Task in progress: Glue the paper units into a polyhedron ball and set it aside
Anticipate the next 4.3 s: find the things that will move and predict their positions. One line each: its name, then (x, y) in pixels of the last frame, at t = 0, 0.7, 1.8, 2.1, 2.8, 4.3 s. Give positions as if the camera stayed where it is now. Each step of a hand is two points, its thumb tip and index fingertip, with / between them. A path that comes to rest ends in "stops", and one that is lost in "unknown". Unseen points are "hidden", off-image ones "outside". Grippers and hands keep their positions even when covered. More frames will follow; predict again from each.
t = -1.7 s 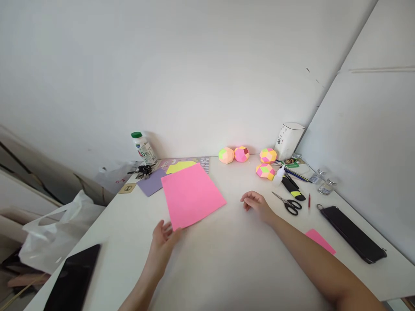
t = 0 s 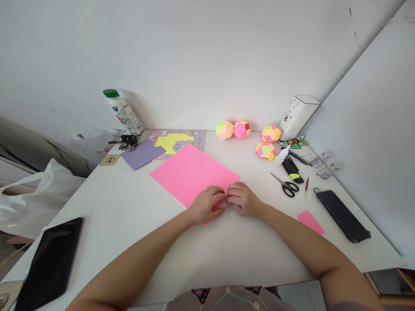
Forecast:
right hand: (233, 199)/(227, 203) (233, 200)/(228, 205) (234, 195)/(226, 198) (234, 195)/(224, 195) (234, 194)/(225, 194) (234, 188)/(230, 190)

